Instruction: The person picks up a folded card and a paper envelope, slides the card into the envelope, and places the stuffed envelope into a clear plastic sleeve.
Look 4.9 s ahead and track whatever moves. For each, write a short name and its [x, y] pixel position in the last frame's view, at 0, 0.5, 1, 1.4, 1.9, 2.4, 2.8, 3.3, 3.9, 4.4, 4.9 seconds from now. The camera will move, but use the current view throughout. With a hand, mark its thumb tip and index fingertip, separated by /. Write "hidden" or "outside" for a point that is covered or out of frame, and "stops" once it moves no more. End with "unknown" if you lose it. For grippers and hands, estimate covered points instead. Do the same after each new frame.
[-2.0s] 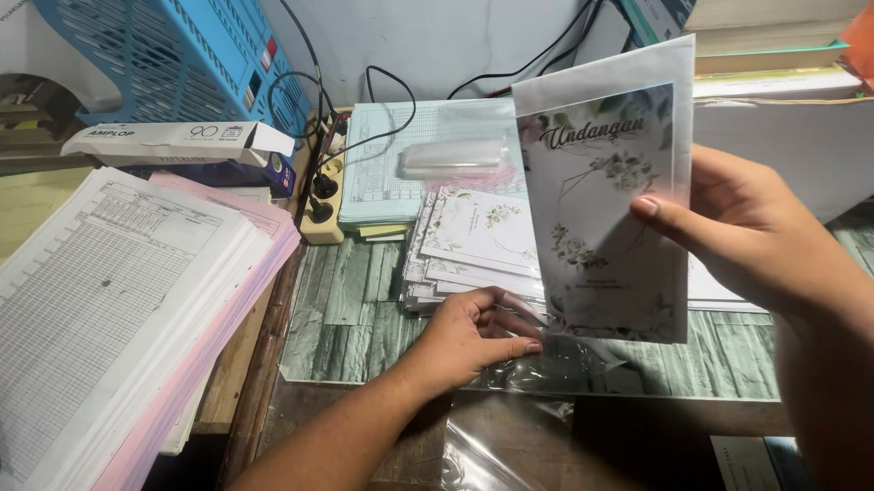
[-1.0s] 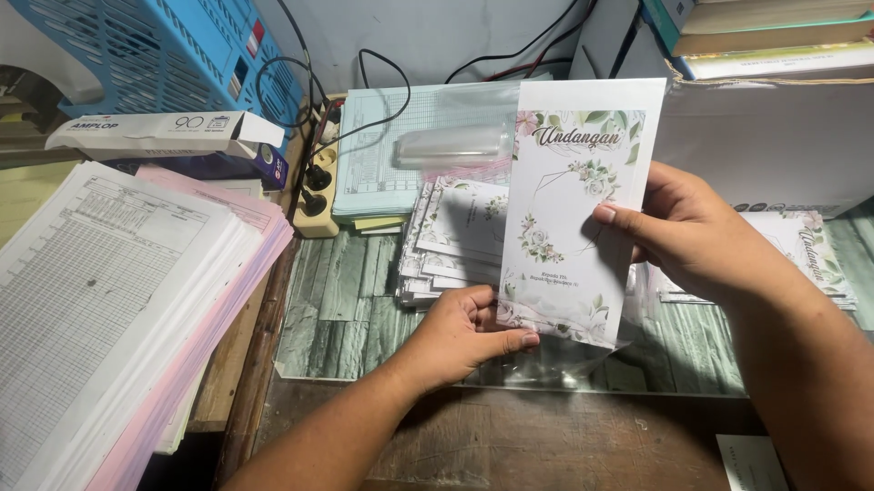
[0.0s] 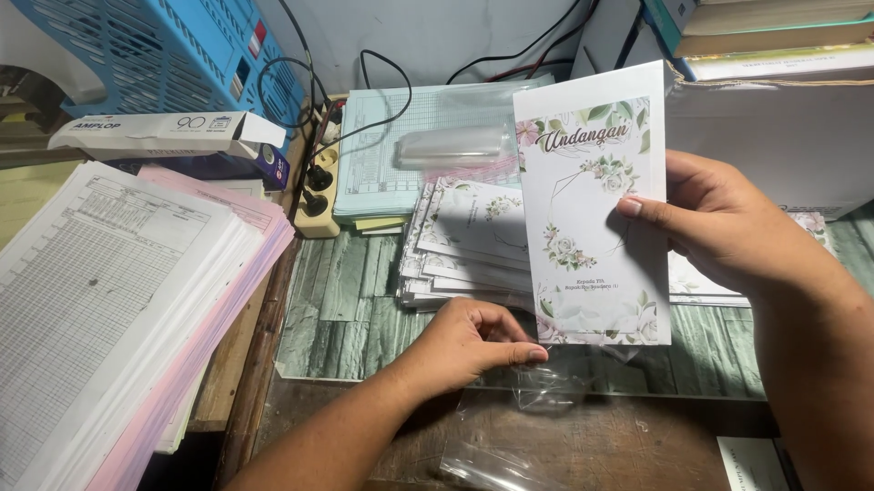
floral invitation card with white envelope: [594, 211] [584, 220] [567, 236] [570, 240] [540, 309] [544, 319] [586, 296] [626, 314] [638, 293] [643, 313] [635, 326]
clear plastic sleeve: [533, 409] [525, 409] [520, 396] [519, 384] [527, 362] [538, 340] [586, 304] [626, 309] [642, 283] [646, 304] [638, 319]
left hand: [545, 355]/[533, 356] [543, 362]/[538, 343] [540, 358]/[540, 327] [534, 338]/[528, 291] [526, 322]/[514, 299] [541, 314]/[528, 268] [580, 299]/[571, 261] [610, 332]/[593, 244] [550, 294]/[550, 290] [528, 339]/[553, 310] [502, 345]/[524, 339]
right hand: [629, 207]/[607, 191] [616, 213]/[600, 200] [594, 228]/[581, 198] [590, 248]/[577, 216] [634, 240]/[614, 202] [628, 291]/[597, 227] [673, 301]/[650, 265] [723, 258]/[713, 231] [753, 190]/[755, 174] [719, 224]/[711, 207] [728, 228]/[729, 228]

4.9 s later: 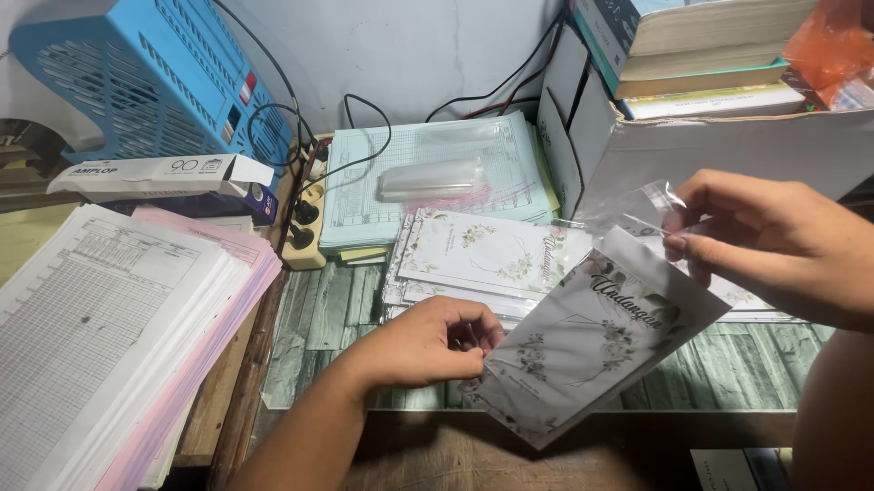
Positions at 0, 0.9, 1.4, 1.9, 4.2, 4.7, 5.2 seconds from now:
floral invitation card with white envelope: [598, 341] [532, 348] [494, 309] [486, 251] [494, 262] stops
clear plastic sleeve: [601, 334] [541, 343] [499, 305] [493, 250] [519, 267] stops
left hand: [477, 365]/[499, 358] [475, 343]/[492, 331] [439, 286]/[444, 266] [411, 249]/[376, 182] [567, 397]/[529, 397] [566, 394]/[527, 395] [582, 425]/[552, 415]
right hand: [674, 247]/[676, 247] [636, 300]/[605, 248] [605, 281]/[610, 273] [588, 223]/[596, 218] unknown

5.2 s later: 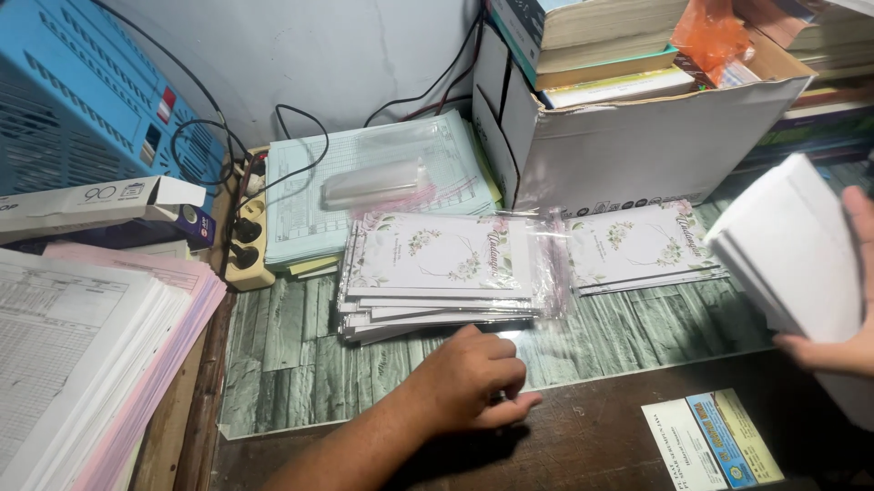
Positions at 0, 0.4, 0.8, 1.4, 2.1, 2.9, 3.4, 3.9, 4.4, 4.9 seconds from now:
stack of white envelopes: [806, 266] [512, 323] [268, 375] [274, 392] [265, 390] stops
white paper envelope: hidden hidden hidden hidden [267, 384] [272, 381] [420, 283] [469, 317] [461, 347] [461, 347]
folded floral invitation card: [642, 244] [642, 244] [642, 244] [642, 244] [642, 244] [665, 226] [623, 253] [563, 262] [564, 249] [486, 317]
left hand: [536, 400]/[508, 395] [499, 353]/[495, 337] [235, 354]/[224, 302] [264, 366]/[230, 330] [409, 415]/[395, 404] [255, 409]/[255, 373] [380, 336]/[380, 304] [511, 407]/[516, 343] [510, 383]/[469, 287] [509, 423]/[472, 289]
right hand: [785, 340]/[855, 197] [524, 436]/[555, 245] [625, 336]/[620, 206] [697, 306]/[689, 311] [647, 260]/[638, 231] [724, 232]/[702, 216] [696, 263]/[667, 246] [599, 283]/[597, 262] [590, 299]/[603, 261] [495, 390]/[484, 323]

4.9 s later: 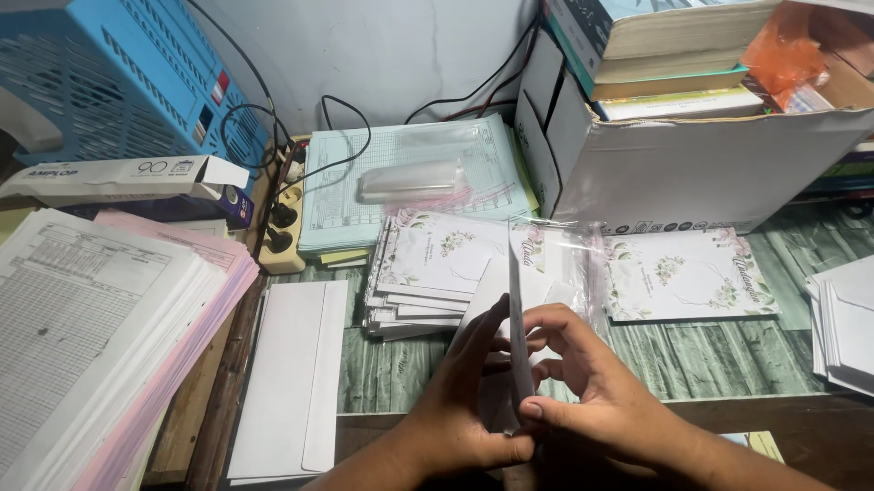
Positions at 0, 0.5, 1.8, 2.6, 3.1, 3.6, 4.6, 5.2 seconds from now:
white paper envelope: [500, 348] [500, 348] [500, 348] [520, 365] [634, 281] [662, 319] [584, 288] [570, 299]
folded floral invitation card: [519, 327] [526, 316] [502, 279] [402, 242] [402, 238] [419, 242] [495, 262] [492, 263]
left hand: [535, 438]/[507, 297] [541, 405]/[501, 292] [470, 318]/[435, 389] [422, 301]/[386, 360] [422, 302]/[382, 366] [437, 307]/[397, 370] [473, 325]/[443, 346] [446, 333]/[481, 310]
right hand: [523, 402]/[516, 333] [545, 388]/[542, 368] [560, 335]/[560, 284] [557, 344]/[544, 340] [632, 283]/[612, 243] [657, 282]/[600, 281] [620, 283]/[604, 278] [600, 296]/[592, 279]

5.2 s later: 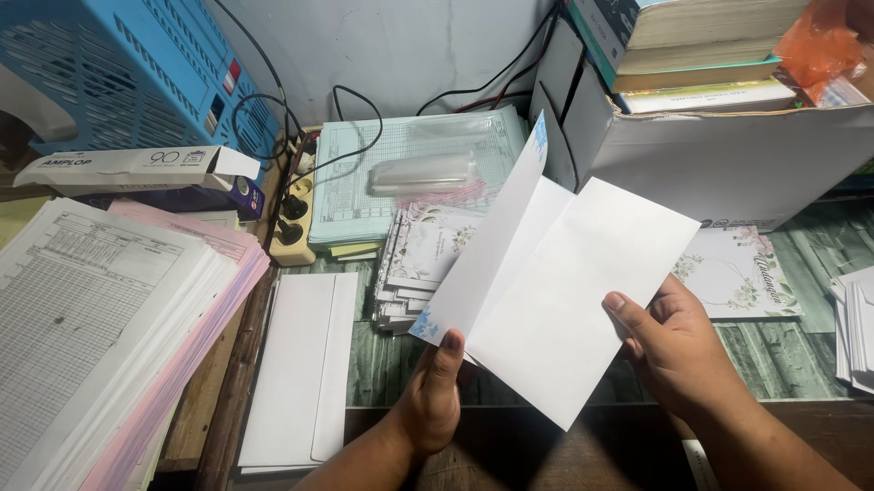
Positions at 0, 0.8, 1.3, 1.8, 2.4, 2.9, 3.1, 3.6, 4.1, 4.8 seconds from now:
white paper envelope: [584, 300] [587, 299] [587, 299] [584, 299] [580, 306] [561, 295] [566, 297] [518, 421] [511, 423] [512, 416]
folded floral invitation card: [503, 259] [511, 269] [511, 269] [521, 268] [574, 320] [555, 309] [561, 311] [531, 424] [521, 428] [520, 422]
clear plastic sleeve: hidden hidden hidden hidden hidden hidden hidden hidden [454, 135] [490, 109]
left hand: [454, 330]/[490, 307] [455, 339]/[486, 292] [463, 348]/[506, 336] [467, 359]/[496, 315] [513, 354]/[508, 341] [506, 351]/[484, 320] [521, 364]/[492, 348] [469, 225]/[461, 232] [509, 189]/[498, 185] [484, 32]/[485, 39]
right hand: [613, 296]/[604, 278] [608, 299]/[609, 292] [607, 303]/[614, 298] [604, 303]/[611, 299] [598, 316]/[591, 302] [595, 321]/[589, 271] [590, 318]/[581, 281] [576, 425]/[539, 387] [564, 443]/[526, 426] [573, 430]/[534, 405]

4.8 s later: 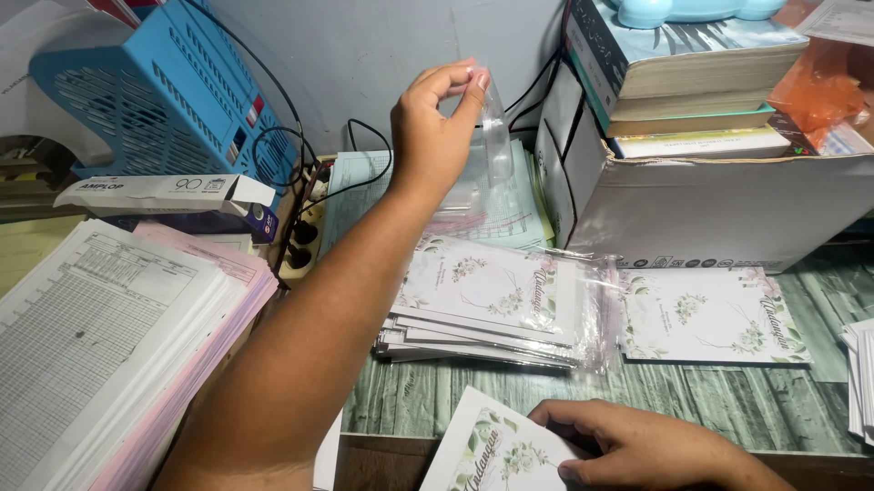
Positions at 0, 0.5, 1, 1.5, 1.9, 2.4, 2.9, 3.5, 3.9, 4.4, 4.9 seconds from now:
white paper envelope: [503, 453] [615, 368] [629, 358] [635, 352] [550, 354] [535, 357] [531, 352] [526, 359] [523, 362] [534, 381] [664, 284]
folded floral invitation card: [512, 460] [614, 382] [629, 371] [633, 365] [547, 367] [531, 370] [526, 364] [521, 371] [519, 374] [530, 392] [654, 294]
clear plastic sleeve: [489, 150] [486, 323] [465, 391] [497, 397] [477, 433] [476, 438] [505, 489] outside outside outside [528, 489]
left hand: [483, 81]/[485, 87] [496, 327]/[472, 335] [472, 381]/[469, 341] [470, 365]/[456, 287] [468, 342]/[447, 304] [463, 337]/[468, 330] [470, 341]/[472, 328] [470, 362]/[469, 348] [459, 334]/[464, 324] [471, 348]/[478, 333] [490, 372]/[496, 365]
right hand: [564, 472]/[528, 442] [623, 376]/[588, 329] [639, 373]/[626, 350] [636, 373]/[605, 330] [577, 365]/[561, 322] [560, 370]/[546, 339] [547, 365]/[546, 344] [543, 368]/[544, 346] [539, 379]/[542, 355] [551, 393]/[540, 361] [685, 327]/[673, 270]

